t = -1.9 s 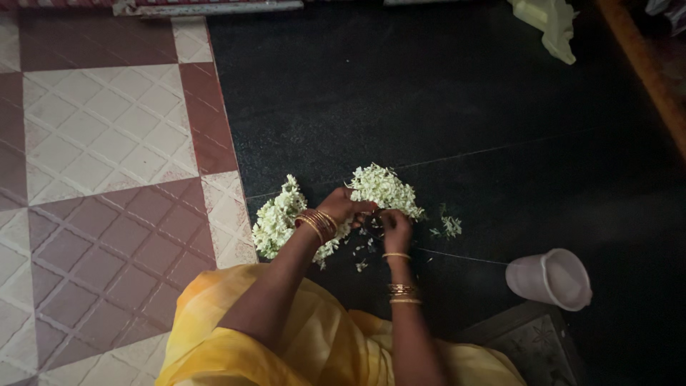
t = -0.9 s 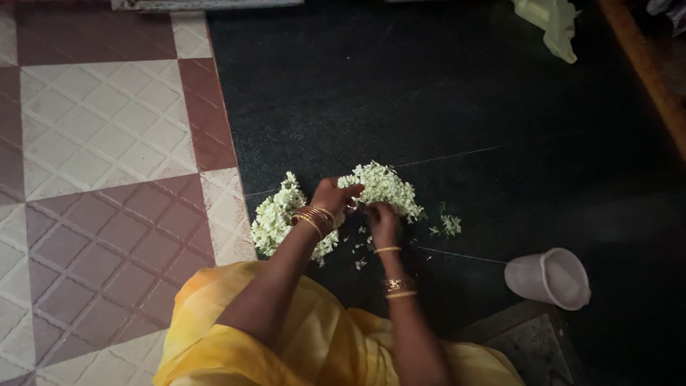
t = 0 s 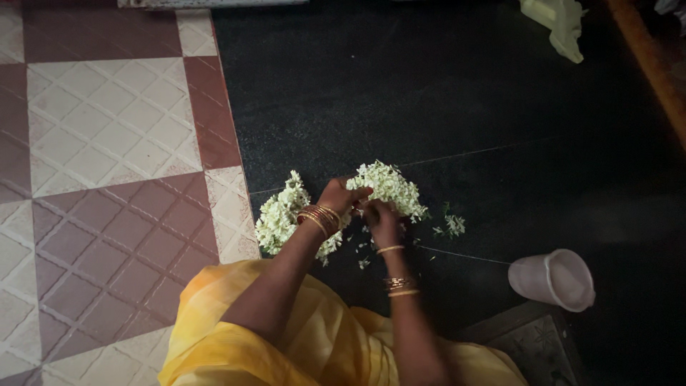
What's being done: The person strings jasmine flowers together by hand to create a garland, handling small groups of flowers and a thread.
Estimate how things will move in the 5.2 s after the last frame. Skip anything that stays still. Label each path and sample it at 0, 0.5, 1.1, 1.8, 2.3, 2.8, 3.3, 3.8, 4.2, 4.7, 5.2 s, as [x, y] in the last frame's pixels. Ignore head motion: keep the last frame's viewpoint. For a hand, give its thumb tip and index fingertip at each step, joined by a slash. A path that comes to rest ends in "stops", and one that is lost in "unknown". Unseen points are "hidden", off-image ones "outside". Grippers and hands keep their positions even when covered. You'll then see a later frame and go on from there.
small pinch of jasmine flowers: hidden hidden [362, 212] [378, 202] [375, 199] hidden hidden hidden hidden hidden hidden
left hand: [369, 188]/[362, 195] [371, 190]/[361, 197] [372, 189]/[362, 196] [375, 193]/[364, 202] [375, 186]/[371, 196] [374, 189]/[369, 175] [382, 201]/[375, 207] [382, 201]/[387, 202] [378, 197]/[376, 190] [384, 201]/[382, 199] [375, 197]/[372, 186]
right hand: [368, 210]/[369, 205] [372, 218]/[371, 214] [362, 219]/[370, 214] [380, 200]/[384, 196] [381, 200]/[380, 192] [388, 202]/[381, 204] [385, 199]/[380, 200] [450, 205]/[413, 180] [446, 200]/[401, 196] [436, 198]/[383, 208] [409, 202]/[394, 222]

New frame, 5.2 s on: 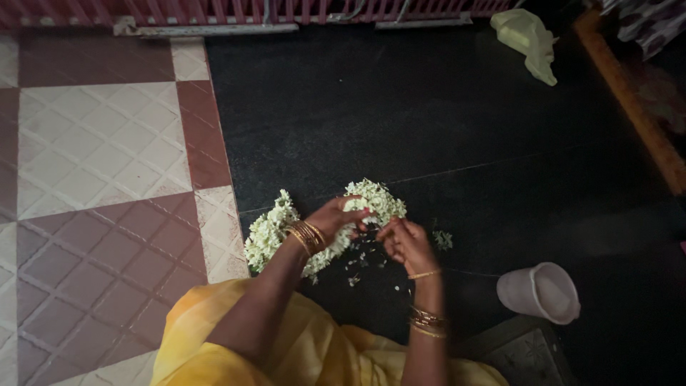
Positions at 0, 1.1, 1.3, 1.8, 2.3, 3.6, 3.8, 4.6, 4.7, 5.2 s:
white jasmine garland: [275, 237] [276, 237] [276, 237] [277, 234] [275, 236] [295, 253] [296, 254] [275, 234] stops
thin white thread: [454, 271] [456, 280] [450, 278] [460, 283] [444, 274] [445, 257] [442, 264] stops
left hand: [365, 213]/[362, 202] [372, 231]/[373, 222] [371, 234]/[374, 229] [368, 219]/[355, 205] [347, 208]/[331, 207] [340, 231]/[336, 222] [341, 238]/[326, 231] [342, 221]/[335, 210] [342, 215]/[331, 212] [356, 204]/[356, 201]
right hand: [398, 216]/[384, 236] [387, 225]/[380, 219] [377, 222]/[373, 215] [385, 269]/[378, 264] [347, 225]/[356, 223] [347, 230]/[345, 228] [343, 235]/[343, 227] [345, 229]/[344, 229] [360, 221]/[361, 216] [360, 208]/[362, 202]

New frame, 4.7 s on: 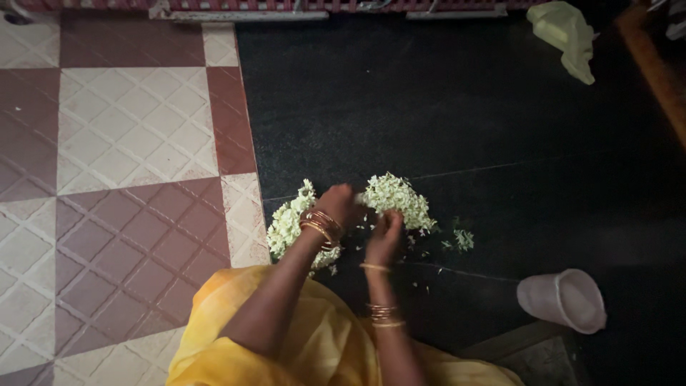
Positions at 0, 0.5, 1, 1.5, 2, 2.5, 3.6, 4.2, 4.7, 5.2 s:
left hand: [363, 210]/[352, 206] [379, 200]/[378, 197] [379, 191]/[374, 198] [379, 195]/[379, 199] [376, 189]/[373, 193] [377, 192]/[377, 194] [378, 198]/[372, 204] [378, 199]/[371, 205] [379, 196]/[373, 200] [381, 199]/[378, 199]
right hand: [380, 217]/[382, 211] [383, 204]/[385, 199] [375, 220]/[365, 219] [385, 203]/[390, 197] [388, 202]/[384, 197] [363, 214]/[365, 209] [377, 215]/[379, 217] [375, 223]/[377, 219] [384, 212]/[391, 209] [382, 207]/[384, 203]

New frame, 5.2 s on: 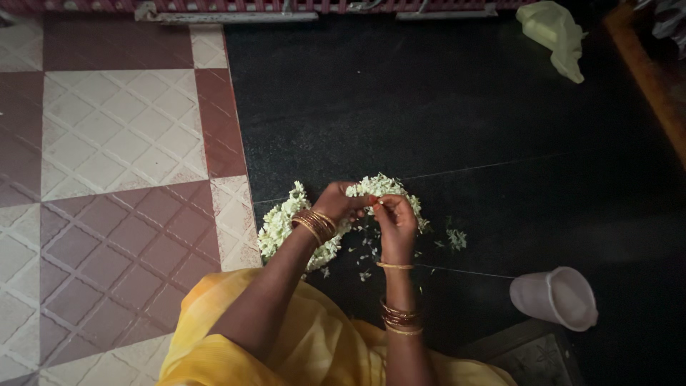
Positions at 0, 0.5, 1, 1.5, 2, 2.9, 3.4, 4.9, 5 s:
thin white thread: [457, 270] [463, 271] [460, 275] [480, 280] [473, 266] [474, 265] [472, 274] [451, 267] [453, 269]
left hand: [373, 197]/[370, 197] [373, 199]/[364, 187] [378, 209]/[376, 213] [382, 218]/[384, 216] [377, 203]/[377, 212] [380, 202]/[367, 197] [372, 204]/[372, 207] [357, 197]/[353, 198] [356, 195]/[349, 195]
right hand: [375, 205]/[377, 201] [382, 214]/[376, 218] [388, 203]/[381, 204] [442, 216]/[424, 233] [443, 199]/[400, 215] [440, 204]/[393, 222] [398, 214]/[392, 215] [343, 209]/[345, 205] [336, 215]/[342, 211]

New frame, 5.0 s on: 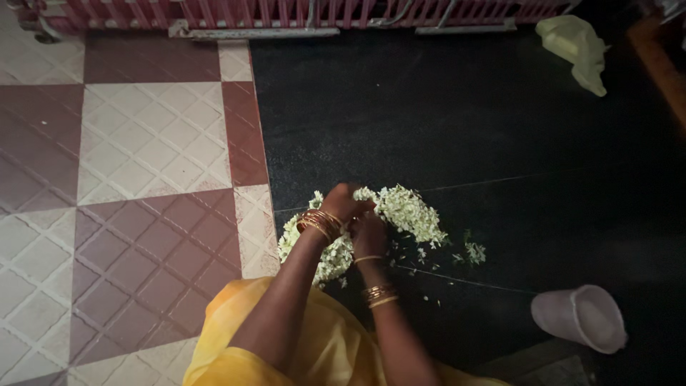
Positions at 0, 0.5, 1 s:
white jasmine garland: [311, 242] [301, 234] [301, 231]
right hand: [351, 223]/[356, 219] [382, 214]/[384, 214] [400, 225]/[398, 219]

